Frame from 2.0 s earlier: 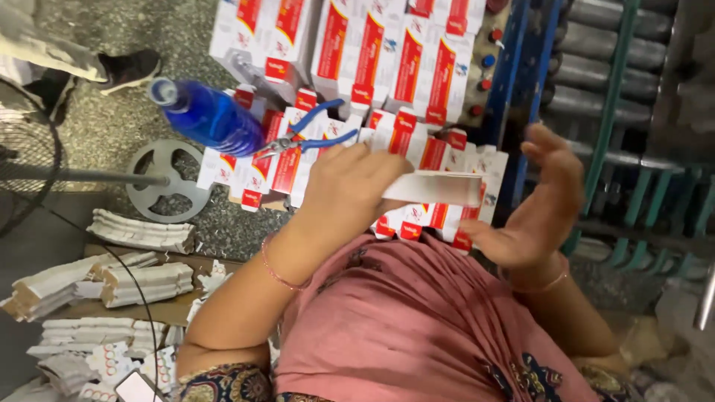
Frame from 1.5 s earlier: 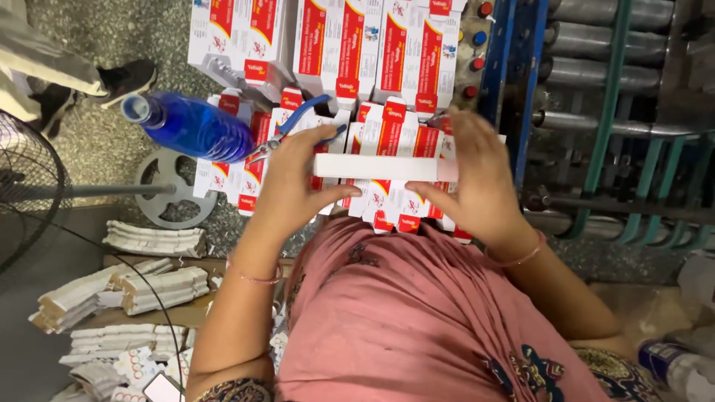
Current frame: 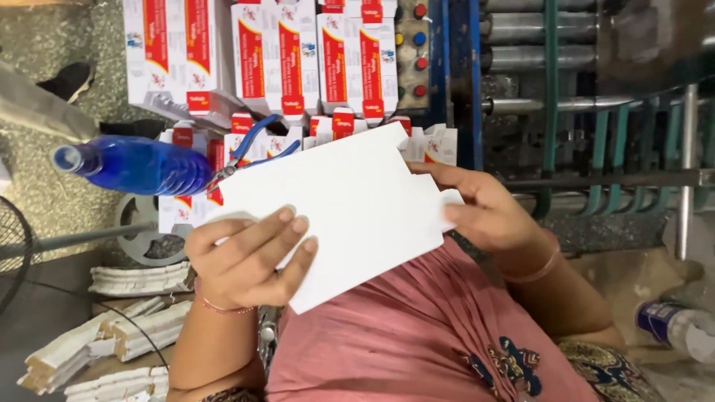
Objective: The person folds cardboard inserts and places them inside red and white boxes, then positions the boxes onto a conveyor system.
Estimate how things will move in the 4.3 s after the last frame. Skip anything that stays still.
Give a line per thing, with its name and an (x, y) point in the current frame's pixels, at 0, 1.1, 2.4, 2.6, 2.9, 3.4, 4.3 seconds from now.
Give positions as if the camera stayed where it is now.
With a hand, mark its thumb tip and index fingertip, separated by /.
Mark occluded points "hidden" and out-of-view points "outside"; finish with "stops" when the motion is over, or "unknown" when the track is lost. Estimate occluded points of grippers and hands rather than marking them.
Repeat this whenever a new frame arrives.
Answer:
stack of flat red and white cartons: (335, 212) (325, 164) (366, 201) (367, 210) (384, 205) (353, 206) hidden
left hand: (302, 230)/(308, 246) (304, 208)/(258, 192) (339, 244)/(289, 227) (341, 251)/(292, 232) (338, 255)/(290, 243) (278, 281)/(282, 287) (309, 199)/(261, 193)
right hand: (448, 205)/(406, 175) (385, 173)/(384, 157) (405, 170)/(403, 148) (409, 191)/(402, 171) (424, 161)/(423, 151) (426, 127)/(439, 159) outside

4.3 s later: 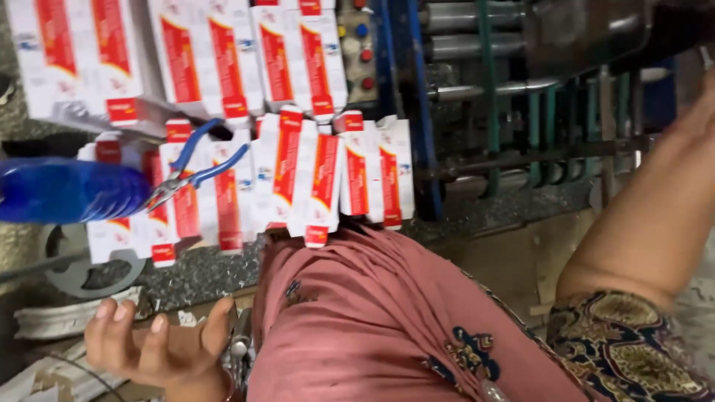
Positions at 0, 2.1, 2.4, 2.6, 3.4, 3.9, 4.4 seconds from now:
left hand: (226, 298)/(161, 317) outside outside outside outside outside outside

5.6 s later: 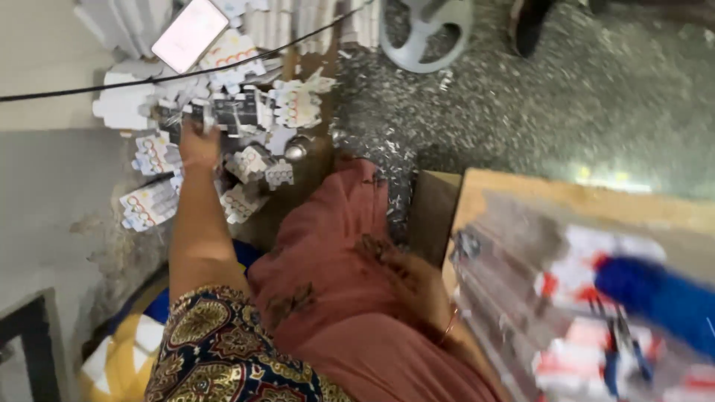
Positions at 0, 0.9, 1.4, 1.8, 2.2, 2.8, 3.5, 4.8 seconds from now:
smartphone with green case: (190, 35) (202, 14) (210, 28) (210, 28) (210, 28) hidden hidden hidden
left hand: (225, 125)/(201, 118) (184, 30)/(175, 15) (243, 148)/(239, 141) (427, 183)/(437, 176) outside outside outside outside
right hand: (392, 276)/(388, 259) (358, 272)/(356, 262) (363, 273)/(360, 259) (533, 275)/(535, 255) outside outside outside outside

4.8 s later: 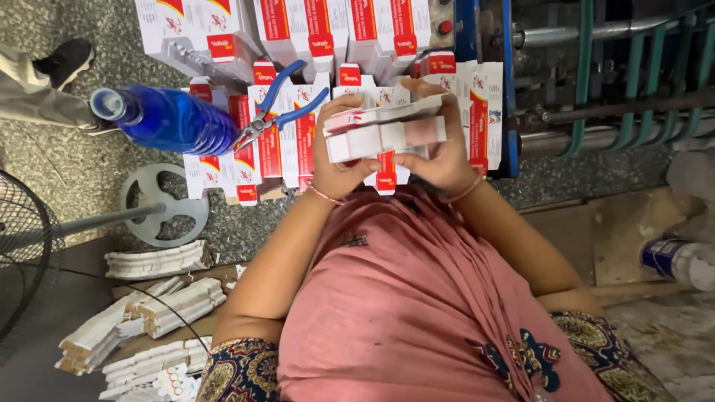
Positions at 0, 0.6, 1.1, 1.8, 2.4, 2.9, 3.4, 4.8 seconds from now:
stack of flat red and white cartons: (385, 132) (384, 121) (377, 112) (567, 50) (411, 135) (353, 137) (375, 125) (382, 166)
thin bunch of flat red and white cartons: hidden hidden hidden (356, 115) (383, 101) stops
left hand: (379, 164)/(350, 108) (385, 148)/(362, 118) (339, 124)/(335, 99) (295, 73)/(318, 78) (409, 111)/(403, 100) (355, 168)/(335, 111) (371, 145)/(340, 118) (325, 194)/(319, 197)
right hand: (396, 158)/(422, 92) (398, 140)/(435, 90) (402, 121)/(428, 89) outside (367, 181)/(339, 168) (366, 161)/(367, 92) (405, 133)/(416, 86) (542, 99)/(437, 109)

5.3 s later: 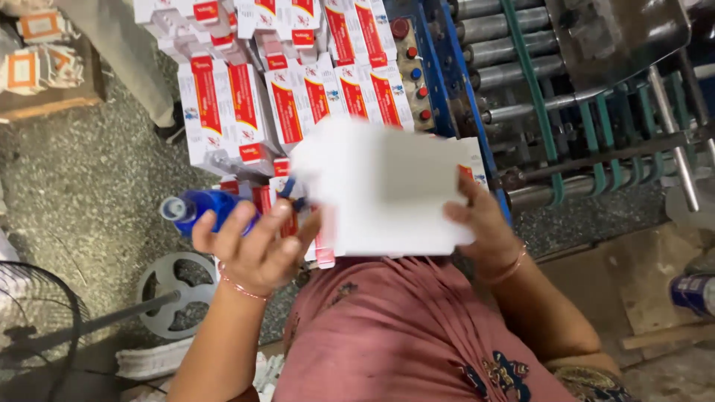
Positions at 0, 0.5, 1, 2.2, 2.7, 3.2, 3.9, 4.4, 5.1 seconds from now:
stack of flat red and white cartons: (382, 190) (558, 92) outside outside outside hidden hidden hidden hidden
stack of flat red and white cartons: (469, 159) (469, 159) (469, 159) (469, 159) (469, 159) (469, 159) (416, 196) (419, 201) (271, 250)
left hand: (318, 221)/(297, 237) (291, 230)/(239, 240) (298, 236)/(263, 249) unknown
right hand: (443, 211)/(432, 170) (608, 134)/(592, 106) outside (672, 14)/(694, 24) (600, 64)/(626, 45) (448, 178)/(482, 146) (423, 184)/(456, 163) (432, 189)/(430, 186) (322, 248)/(306, 210)

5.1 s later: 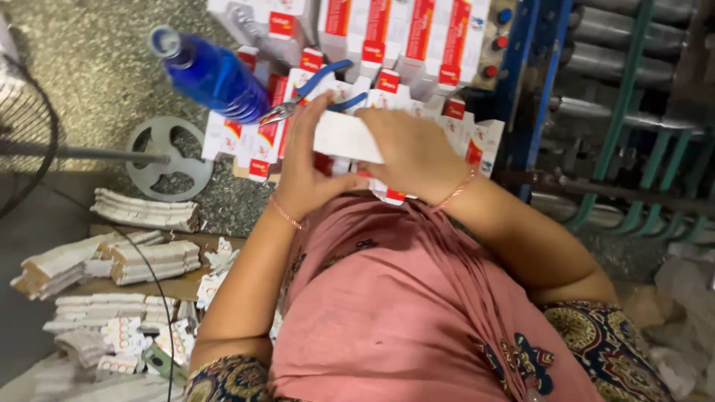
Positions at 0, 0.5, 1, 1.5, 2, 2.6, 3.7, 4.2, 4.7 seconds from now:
stack of flat red and white cartons: (352, 138) (382, 133) (388, 131) (404, 140) (373, 128) (396, 112) (411, 9) hidden hidden
left hand: (368, 184)/(320, 98) (360, 151)/(321, 81) (398, 167)/(403, 89) (395, 158)/(362, 107) (384, 173)/(326, 98) (366, 128)/(359, 108) (432, 136)/(380, 62) (291, 161)/(266, 126) (277, 178)/(253, 162)
right hand: (362, 166)/(361, 116) (412, 169)/(442, 95) (404, 166)/(428, 125) (415, 175)/(467, 103) (399, 183)/(426, 130) (432, 135)/(433, 100) (491, 117)/(512, 101) unknown

